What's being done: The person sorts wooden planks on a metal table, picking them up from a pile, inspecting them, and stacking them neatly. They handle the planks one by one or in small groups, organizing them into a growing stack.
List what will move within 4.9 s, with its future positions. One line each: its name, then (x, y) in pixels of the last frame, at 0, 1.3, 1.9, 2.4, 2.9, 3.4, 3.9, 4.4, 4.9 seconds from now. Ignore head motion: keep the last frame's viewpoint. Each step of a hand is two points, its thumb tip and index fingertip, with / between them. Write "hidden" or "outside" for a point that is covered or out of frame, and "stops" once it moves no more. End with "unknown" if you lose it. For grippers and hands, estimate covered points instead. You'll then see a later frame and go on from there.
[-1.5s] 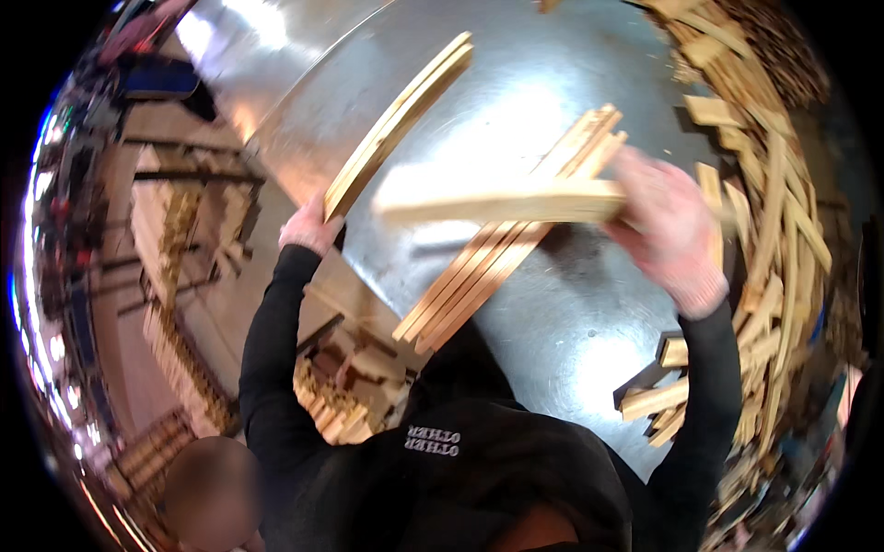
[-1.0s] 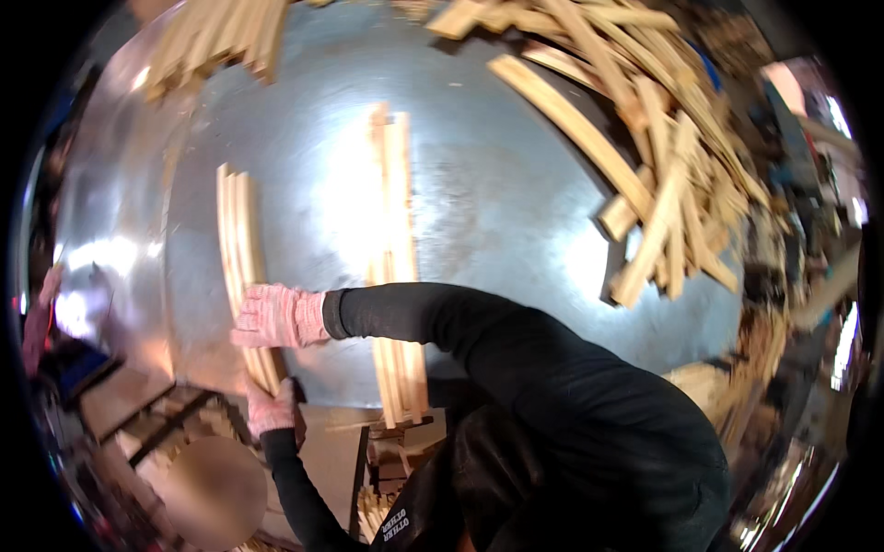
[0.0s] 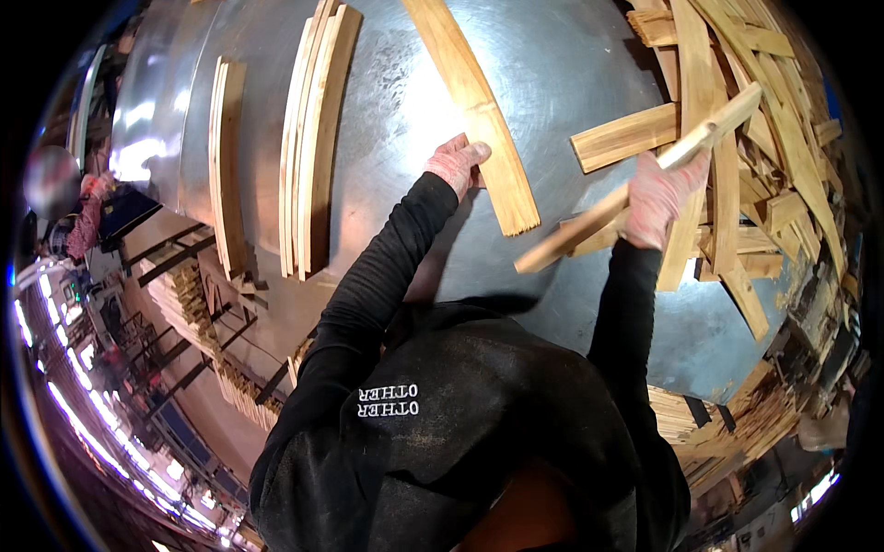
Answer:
wide yellowish wooden plank: (472, 103) outside outside outside outside hidden hidden hidden hidden
long pale wooden plank: (642, 179) (566, 183) stops
tan wooden plank: hidden (634, 54) (598, 83) (602, 84) (513, 52) (421, 116) (458, 141) (427, 174) (433, 148)
knotty golden wooden plank: hidden hidden hidden hidden hidden outside outside (441, 117) (469, 137)
bowed wooden plank: hidden hidden hidden hidden hidden hidden hidden (517, 55) (505, 93)
left hand: (485, 144)/(488, 138) (282, 60)/(278, 57) outside outside (343, 58)/(360, 42) (431, 132)/(437, 135) (458, 144)/(452, 132) (415, 148)/(418, 143) (445, 154)/(429, 138)
right hand: (646, 149)/(703, 146) (630, 89)/(669, 55) (596, 113)/(634, 70) (597, 112)/(636, 69) (521, 94)/(543, 76) (595, 40)/(609, 3) outside (456, 136)/(467, 103) (580, 279)/(608, 206)

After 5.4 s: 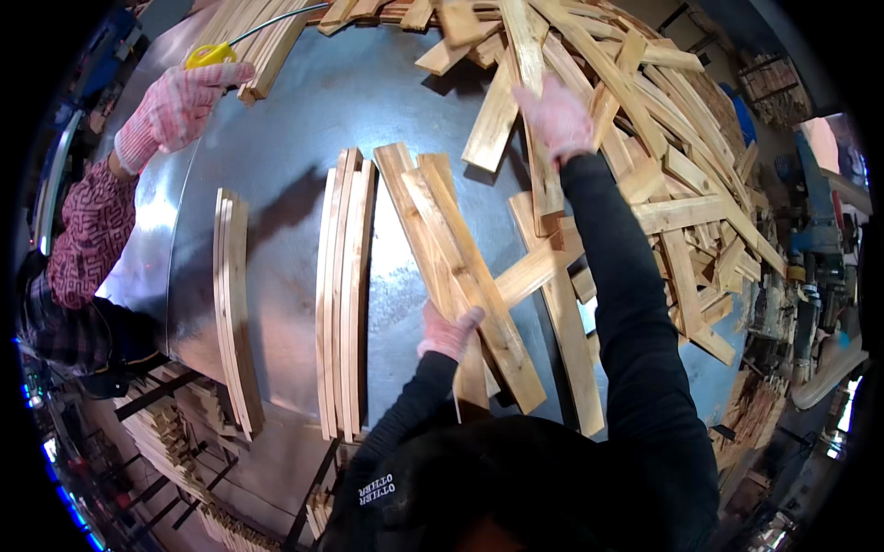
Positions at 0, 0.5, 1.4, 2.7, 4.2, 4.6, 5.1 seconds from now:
tan wooden plank: (446, 290) (419, 272) (351, 320) hidden hidden hidden hidden
knotty golden wooden plank: (477, 283) (456, 270) (370, 323) hidden hidden hidden hidden
narrow yellowish wooden plank: (536, 117) (551, 112) (396, 261) hidden hidden hidden hidden
bundle of wooden planks: (343, 293) (343, 293) (344, 309) (405, 305) (360, 298) (364, 312) (368, 307)
left hand: (478, 310)/(448, 295) (452, 296)/(394, 268) (317, 356)/(284, 353) (268, 413)/(238, 429) (323, 346)/(283, 341) (355, 332)/(321, 314) (355, 318)/(323, 291)
right hand: (511, 102)/(544, 79) (538, 215)/(565, 165) (380, 318)/(410, 270) (339, 138)/(364, 111) (443, 110)/(418, 110) (370, 277)/(395, 236) (386, 267)/(408, 232)

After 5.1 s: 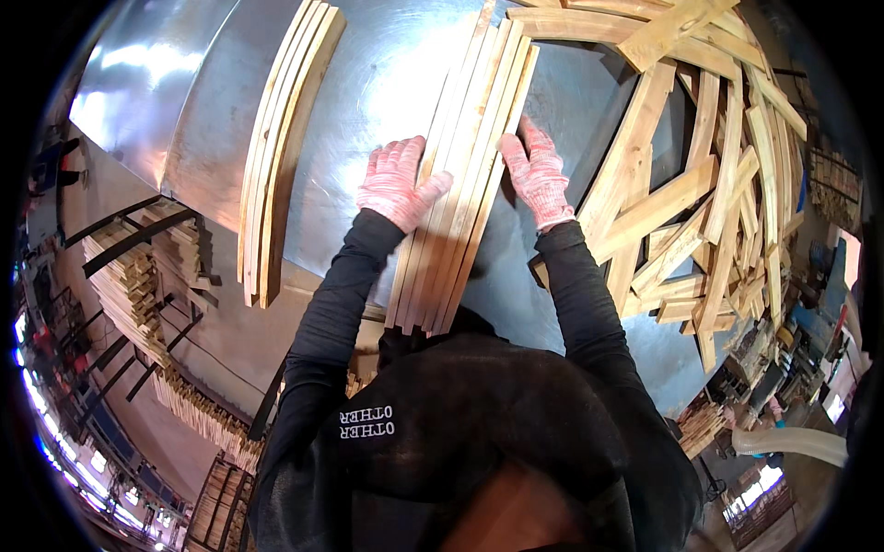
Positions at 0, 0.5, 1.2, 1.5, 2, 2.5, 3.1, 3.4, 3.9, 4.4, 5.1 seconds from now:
bundle of wooden planks: (463, 172) (455, 184) (450, 191) (450, 191) (413, 170) (446, 179) (443, 214) hidden hidden hidden hidden
curved yellowish wooden plank: (492, 186) (503, 193) (298, 159) (277, 131) (273, 162) (273, 162) hidden hidden hidden hidden hidden
broad curved wooden plank: hidden hidden hidden (677, 187) (589, 144) (514, 133) (489, 202) (431, 199) (380, 113) (359, 181) (359, 181)
golden plank with dark knot: hidden hidden hidden hidden hidden hidden hidden (462, 191) (462, 191) (458, 163) (445, 201)
pale pinkish wooden plank: hidden hidden hidden hidden hidden hidden hidden (622, 162) (598, 165) (614, 229) (613, 260)
left hand: (445, 179)/(411, 136) (425, 207)/(381, 161) (250, 187)/(222, 169) (256, 215)/(214, 170) (398, 221)/(333, 167) (436, 216)/(393, 177) (425, 295)/(422, 251) (390, 334)/(377, 278) (360, 225)/(341, 203) (463, 271)/(431, 222) (402, 218)/(459, 230)
right hand: (501, 140)/(531, 116) (496, 200)/(511, 178) (325, 140)/(318, 132) (418, 117)/(409, 80) (596, 186)/(620, 161) (506, 165)/(506, 160) (493, 196)/(505, 173) (559, 189)/(610, 180) (567, 233)/(627, 228) (592, 304)/(643, 285) (606, 365)/(601, 315)

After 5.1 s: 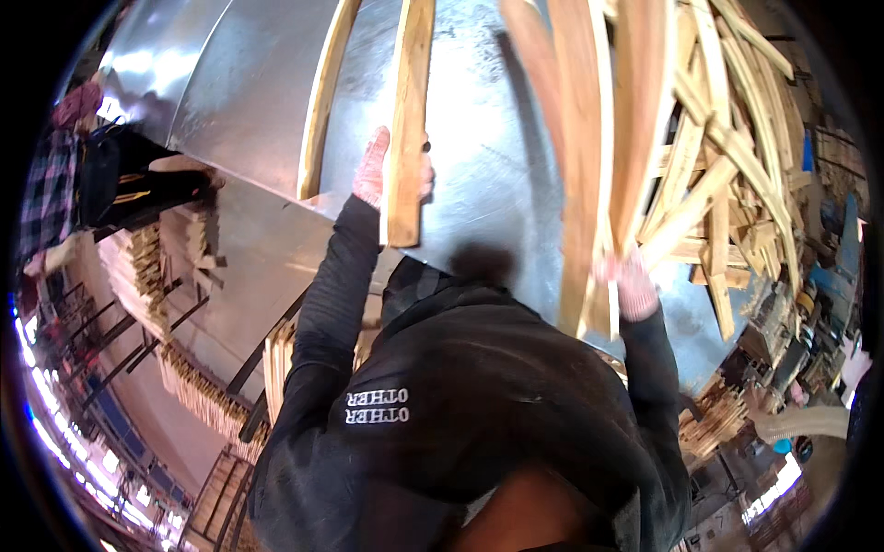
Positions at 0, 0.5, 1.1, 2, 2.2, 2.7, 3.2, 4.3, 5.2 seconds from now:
broad curved wooden plank: (323, 90) (323, 90) (323, 90) hidden hidden (228, 92) (216, 99) hidden hidden
golden plank with dark knot: (409, 110) (421, 84) stops
pale pinkish wooden plank: (583, 152) (481, 85) (426, 96) (371, 90) (327, 85) (327, 85) (325, 81) outside outside
curved tan wooden plank: (642, 117) (523, 51) (512, 90) (442, 53) (466, 50) (245, 104) (229, 96) hidden hidden
whitish wooden plank: hidden hidden (402, 84) (346, 49) (375, 70) stops
small bundle of curved planks: hidden hidden hidden hidden hidden (267, 106) (240, 94) stops
left hand: (369, 127)/(426, 141) (475, 187)/(440, 126) (432, 141)/(450, 124) (358, 126)/(365, 108) (299, 108)/(296, 106) (260, 161)/(251, 136) (330, 149)/(293, 119) outside outside
right hand: (591, 266)/(583, 222) (493, 128)/(485, 107) (502, 111)/(489, 105) (422, 74)/(465, 54) (448, 58)/(478, 46) (326, 133)/(344, 92) (406, 158)/(433, 118) outside outside

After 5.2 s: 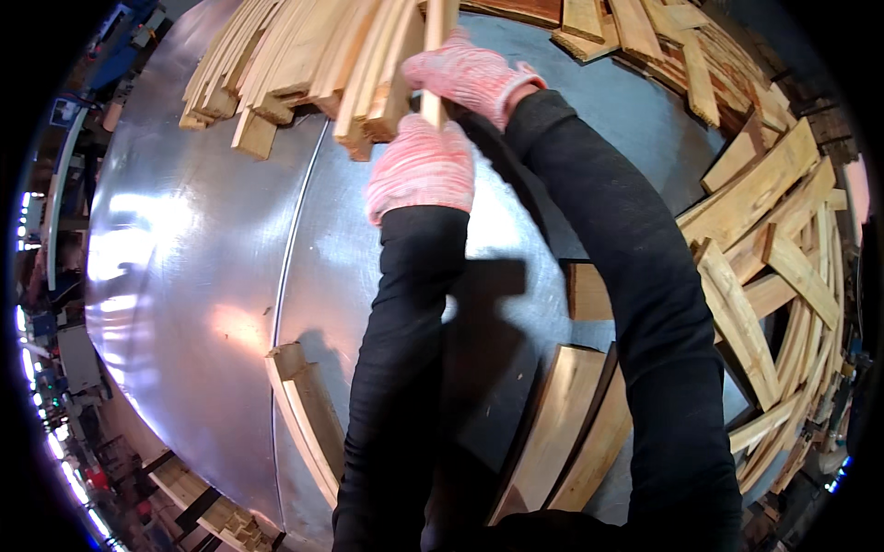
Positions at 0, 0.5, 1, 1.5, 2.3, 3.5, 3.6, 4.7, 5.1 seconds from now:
golden plank with dark knot: (597, 442) (597, 442) (597, 442) (597, 442) (597, 442) (463, 450) (459, 456) (549, 536) (549, 536)
pale pinkish wooden plank: (438, 41) (434, 36) (481, 53) (490, 92) (376, 18) hidden hidden hidden hidden
whitish wooden plank: (550, 431) (550, 431) (550, 431) (550, 431) (550, 431) (550, 431) (550, 431) (495, 483) (455, 466)
broad tan wooden plank: hidden outside outside outside (120, 296) (407, 538) (394, 531) outside outside
left hand: (444, 124)/(412, 147) (444, 119)/(411, 142) (465, 142)/(446, 124) (402, 39)/(377, 36) (133, 422)/(122, 391) (428, 519)/(412, 496) (414, 523)/(386, 501) (429, 539)/(414, 519) (486, 538)/(479, 517)
right hand: (416, 87)/(407, 72) (402, 68)/(435, 59) (483, 78)/(483, 66) (510, 119)/(530, 97) (328, 72)/(365, 30) (492, 533)/(527, 498) (482, 537)/(515, 507) outside/(506, 542) (534, 531)/(549, 507)

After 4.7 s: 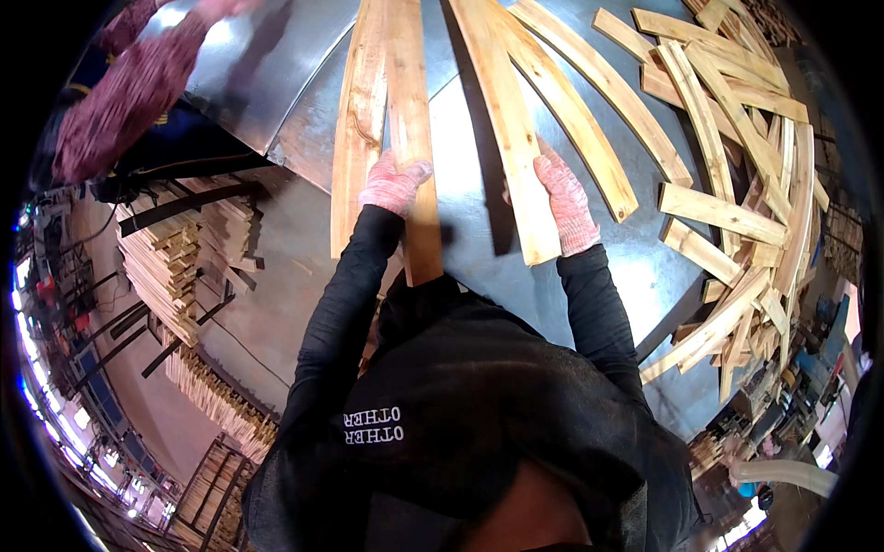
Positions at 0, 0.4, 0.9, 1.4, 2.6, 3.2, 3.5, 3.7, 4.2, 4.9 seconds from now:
golden plank with dark knot: (569, 108) (569, 108) (555, 83) (576, 74) (512, 126) (404, 97) hidden hidden hidden hidden
whitish wooden plank: (510, 124) (465, 137) (329, 372) (439, 445) hidden hidden hidden hidden hidden hidden
broad tan wooden plank: (410, 124) (461, 148) (340, 413) (439, 459) hidden hidden hidden hidden hidden hidden
small bundle of curved planks: (359, 117) (359, 117) (359, 117) (359, 117) (387, 96) (391, 83) (403, 85) (404, 87) (409, 115) (409, 115)
long bowed wooden plank: (610, 86) (610, 86) (610, 86) (610, 86) (610, 86) (597, 81) (446, 91) (418, 98) (428, 126) (428, 126)
flat yellowish wooden plank: hidden hidden hidden hidden hidden (699, 202) (699, 202) (699, 202) (592, 234) (656, 245)
left hand: (426, 163)/(416, 151) (482, 177)/(476, 169) (335, 383)/(322, 377) (431, 440)/(439, 443) (392, 199)/(352, 192) (370, 188)/(340, 150) (389, 180)/(353, 144) (395, 188)/(346, 136) (561, 230)/(554, 228) (647, 265)/(640, 254)
right hand: (541, 163)/(515, 146) (525, 196)/(549, 163) (601, 157)/(617, 140) (602, 138)/(628, 120) (516, 197)/(508, 191) (589, 100)/(627, 93) (442, 100)/(447, 104) (595, 119)/(638, 132) (628, 271)/(646, 264) (650, 331)/(669, 306)

